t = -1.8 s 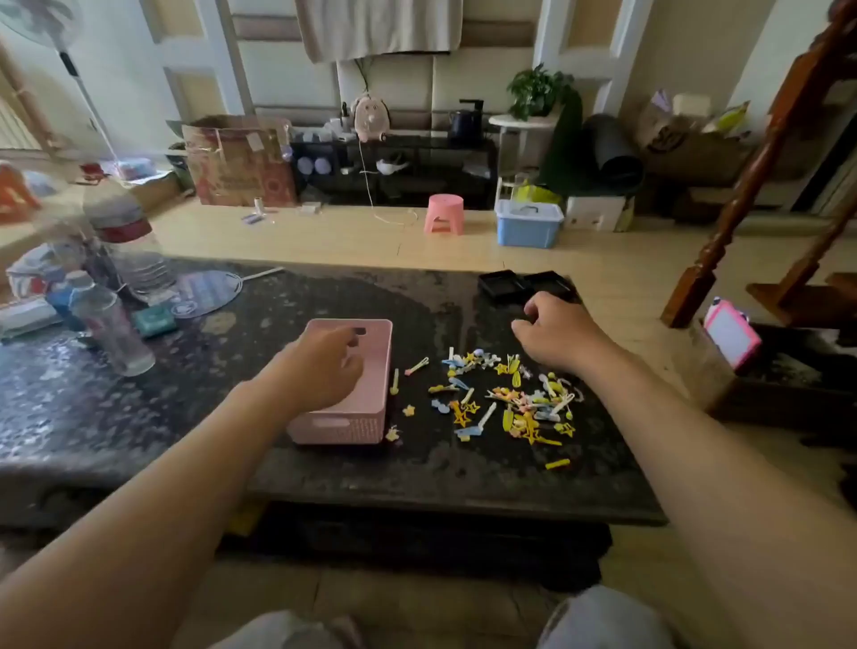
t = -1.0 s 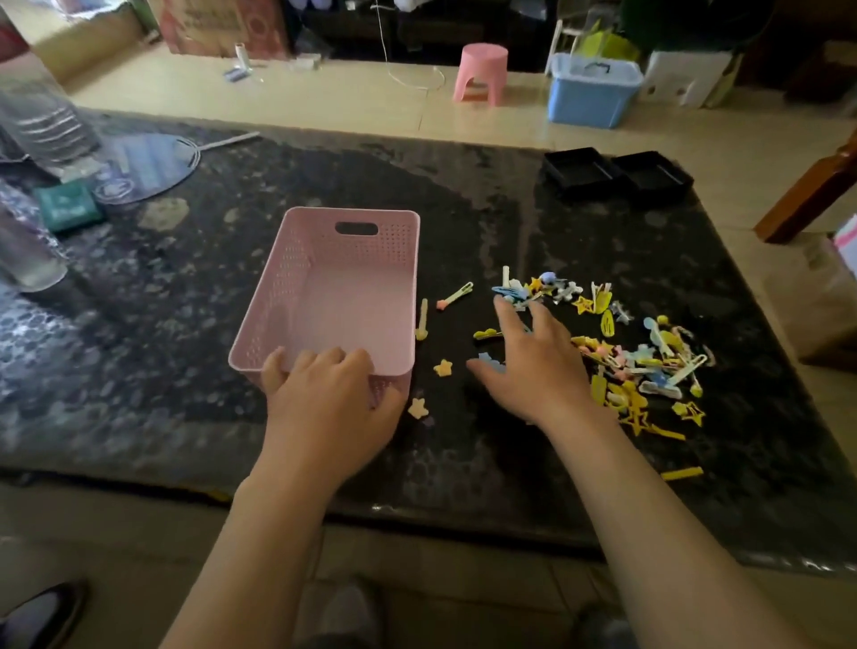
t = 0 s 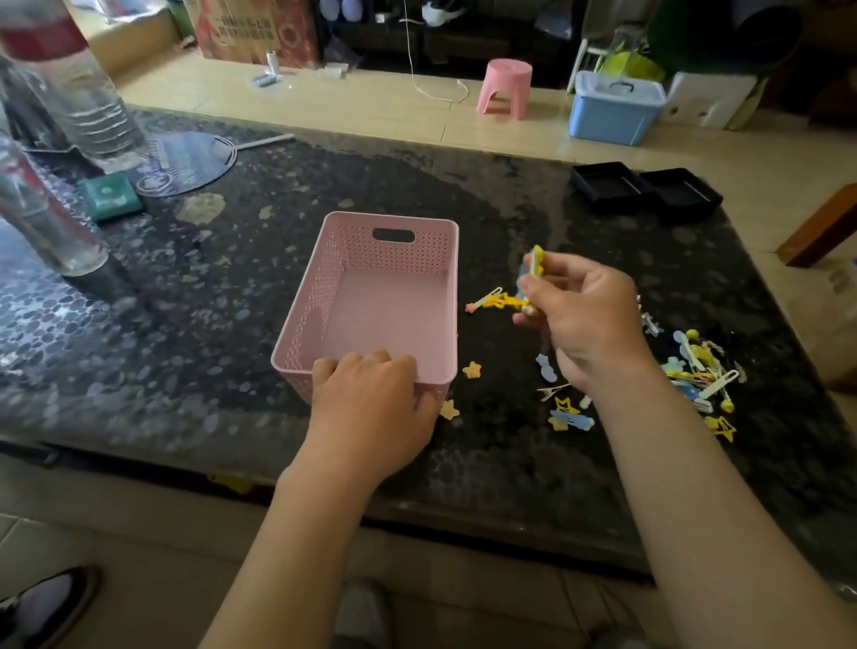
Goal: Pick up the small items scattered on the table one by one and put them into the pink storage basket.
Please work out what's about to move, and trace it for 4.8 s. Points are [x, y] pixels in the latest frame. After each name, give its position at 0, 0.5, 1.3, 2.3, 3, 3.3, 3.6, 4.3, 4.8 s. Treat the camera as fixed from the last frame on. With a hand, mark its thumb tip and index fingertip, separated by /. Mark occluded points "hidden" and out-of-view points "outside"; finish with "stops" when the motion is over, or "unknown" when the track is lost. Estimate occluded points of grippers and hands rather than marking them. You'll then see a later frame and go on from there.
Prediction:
pink storage basket: [376, 302] [371, 305] [365, 304] [363, 310] [364, 310] [364, 309] [380, 312] [411, 320] [414, 321]
bunch of orange star and blue hair clips: [520, 288] [371, 343] stops
pair of small peach star clips: [461, 389] [461, 389] [461, 389] [461, 389] [476, 360] [483, 346] [418, 322] hidden hidden
bunch of blue and yellow hair clips: [566, 413] [566, 413] [566, 413] [566, 413] [566, 413] [562, 406] [557, 399] [546, 382] [561, 386]
left hand: [434, 372]/[412, 387] [428, 376]/[406, 391] [416, 369]/[407, 384] [414, 371]/[406, 387] [416, 371]/[406, 385] [414, 372]/[407, 382] [431, 389]/[429, 382] [463, 391]/[460, 391] [463, 390]/[457, 395]
right hand: [523, 278]/[523, 258] [468, 301]/[437, 254] [454, 331]/[453, 321] [480, 349]/[491, 302] [453, 397]/[442, 388] [484, 350]/[483, 348] [432, 299]/[427, 288] [561, 413]/[523, 366] [569, 372]/[553, 369]

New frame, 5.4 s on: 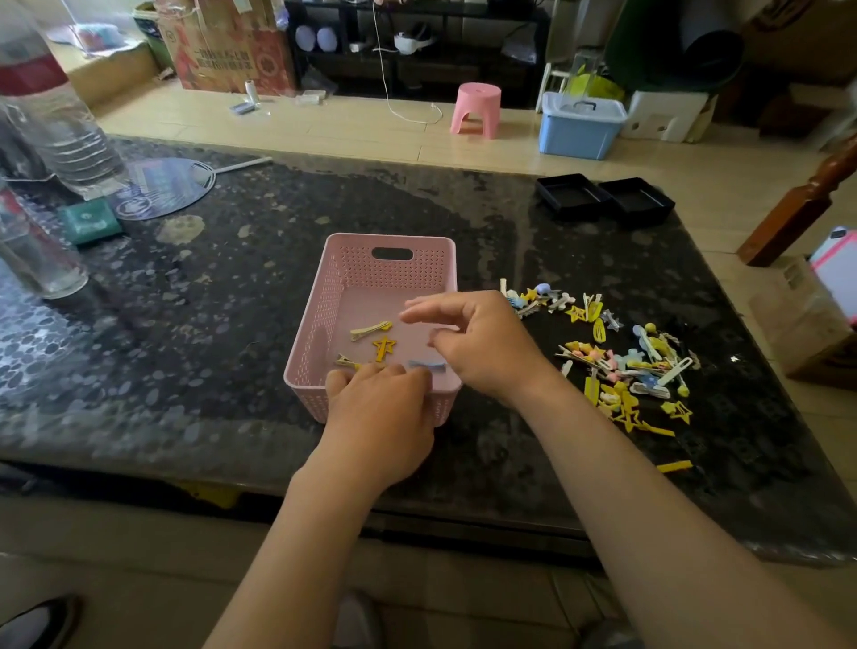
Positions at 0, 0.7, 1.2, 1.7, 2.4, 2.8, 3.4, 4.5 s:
pink storage basket: [380, 320] [421, 326] stops
bunch of pink and cream hair clips: [587, 355] [583, 359] [581, 363] [431, 350] hidden hidden hidden hidden
bunch of yellow star and pale blue clips: [632, 403] hidden hidden hidden [605, 397] [610, 386] [606, 341] [470, 362]
bunch of yellow snap clips: [592, 391] [592, 391] [592, 391] [592, 391] [592, 391] [592, 391] [592, 391] [579, 407]
left hand: [431, 387]/[430, 385] [468, 395]/[468, 396] [470, 392]/[467, 400] [468, 395]/[467, 399] [463, 397]/[462, 400] [466, 393]/[463, 397] stops
right hand: [438, 336]/[401, 318] [562, 385]/[564, 348] [586, 368]/[575, 360] [480, 302]/[479, 277] [591, 419]/[586, 382] [603, 383]/[591, 368] [606, 336]/[596, 323] [551, 424]/[556, 360]

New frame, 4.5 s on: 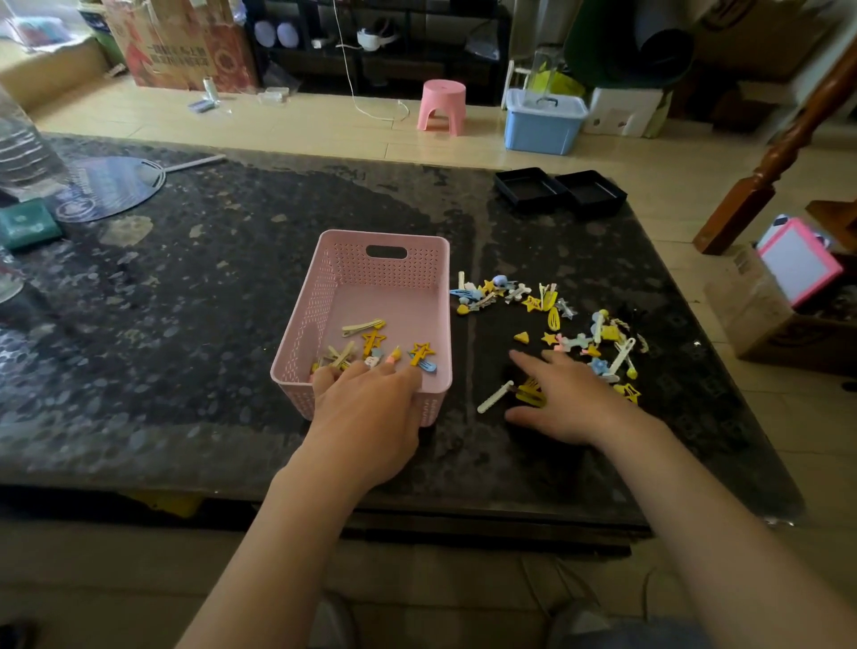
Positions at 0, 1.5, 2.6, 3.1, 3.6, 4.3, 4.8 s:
long cream hair clip: [495, 396] [495, 396] [501, 400] [447, 370] [391, 338] [384, 337] [384, 337]
bunch of white and cream hair clips: [620, 357] [620, 357] [620, 357] [620, 357] [620, 357] [604, 357] [570, 345]
right hand: [505, 411]/[511, 348] [488, 320]/[501, 292] [495, 385]/[498, 371] [497, 370]/[488, 356] [394, 305]/[392, 281] [593, 372]/[601, 355] [575, 337]/[573, 332]

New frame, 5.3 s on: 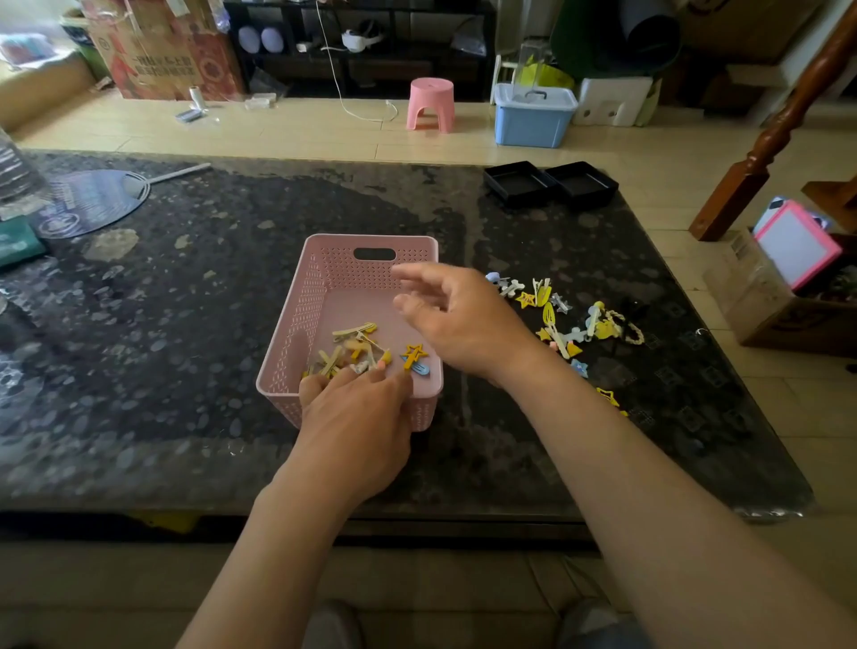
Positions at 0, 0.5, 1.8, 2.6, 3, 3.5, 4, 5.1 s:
bunch of white and cream hair clips: [478, 331] [378, 320] stops
bunch of pastel flower clips: [568, 339] [560, 342] [387, 333] [368, 362] [368, 362] hidden hidden hidden
cream clip with yellow star: [544, 335] [544, 335] hidden hidden [527, 322] hidden hidden hidden
right hand: [395, 297]/[391, 267] [541, 349]/[569, 323] [404, 315]/[402, 292] [520, 347]/[511, 337] [521, 311]/[515, 301] [438, 293]/[442, 256] [504, 337]/[511, 323] [503, 335]/[535, 286]

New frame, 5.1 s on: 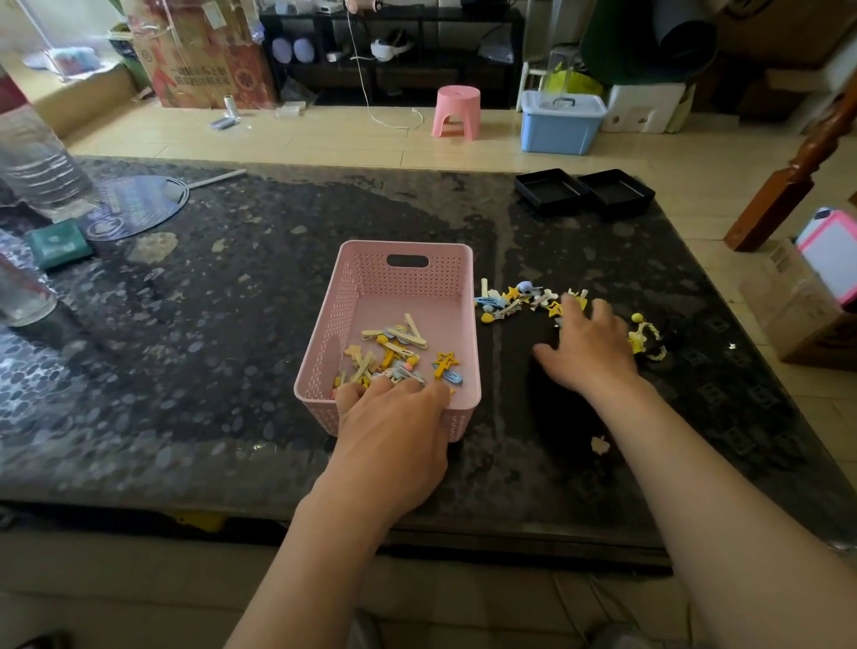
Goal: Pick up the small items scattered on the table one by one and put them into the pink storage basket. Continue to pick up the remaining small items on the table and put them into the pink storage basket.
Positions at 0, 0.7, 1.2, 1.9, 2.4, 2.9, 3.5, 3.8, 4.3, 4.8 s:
bunch of yellow and pale blue star clips: [565, 305] [537, 319] [528, 293] hidden hidden hidden hidden hidden hidden hidden
white flower hair clips: [544, 298] [544, 298] [544, 298] [544, 298] [532, 331] [416, 306] [410, 335] stops
bunch of black, yellow and beaded hair accessories: [647, 339] [647, 339] [647, 339] [647, 339] [647, 339] [647, 339] [647, 339] [617, 330] [563, 285] [392, 360]
right hand: [536, 346]/[570, 296] [545, 328]/[532, 316] [514, 273]/[508, 267] [509, 342]/[533, 294] [537, 340]/[532, 336] [419, 297]/[418, 269] [593, 344]/[641, 294] [609, 340]/[608, 319] [551, 295]/[546, 268] [448, 297]/[434, 271]

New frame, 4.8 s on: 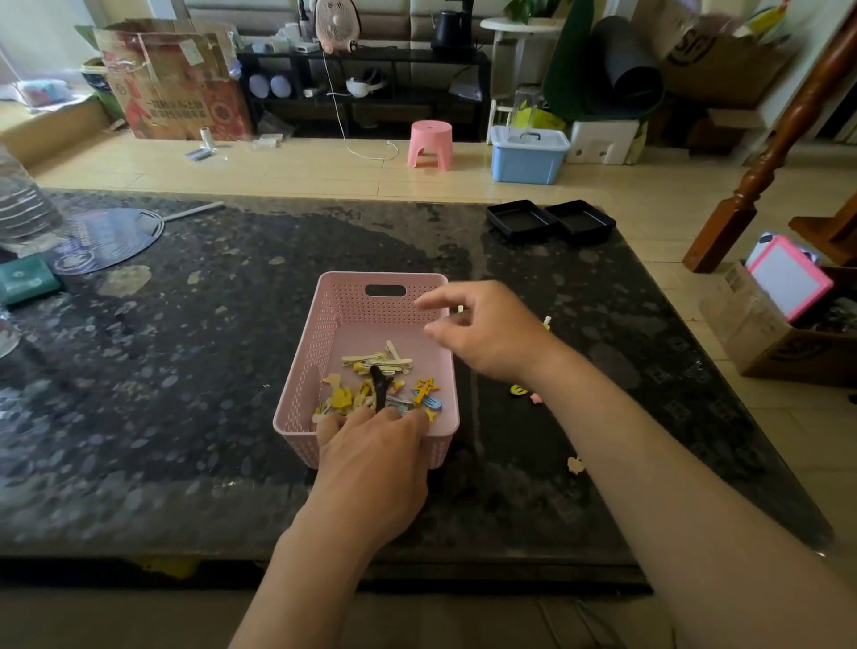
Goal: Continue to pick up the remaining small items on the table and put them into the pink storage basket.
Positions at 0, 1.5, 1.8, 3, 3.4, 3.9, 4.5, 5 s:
bunch of blue star and small pink clips: hidden hidden hidden [519, 370] [392, 400] hidden hidden hidden
small peach-colored clip: [576, 464] [576, 464] [576, 464] [576, 464] [576, 464] [576, 464] [595, 443] [557, 361]
left hand: [426, 431]/[430, 420] [427, 431]/[428, 414] [422, 429]/[428, 416] [424, 430]/[428, 419] [425, 433]/[429, 420] [426, 438]/[430, 432] [438, 437]/[438, 442] [437, 441]/[439, 436]
right hand: [425, 326]/[411, 301] [428, 360]/[425, 319] [518, 411]/[541, 354] [521, 373]/[517, 365] [420, 363]/[412, 322] [560, 463]/[586, 395] [585, 445]/[586, 432] [542, 369]/[547, 353]

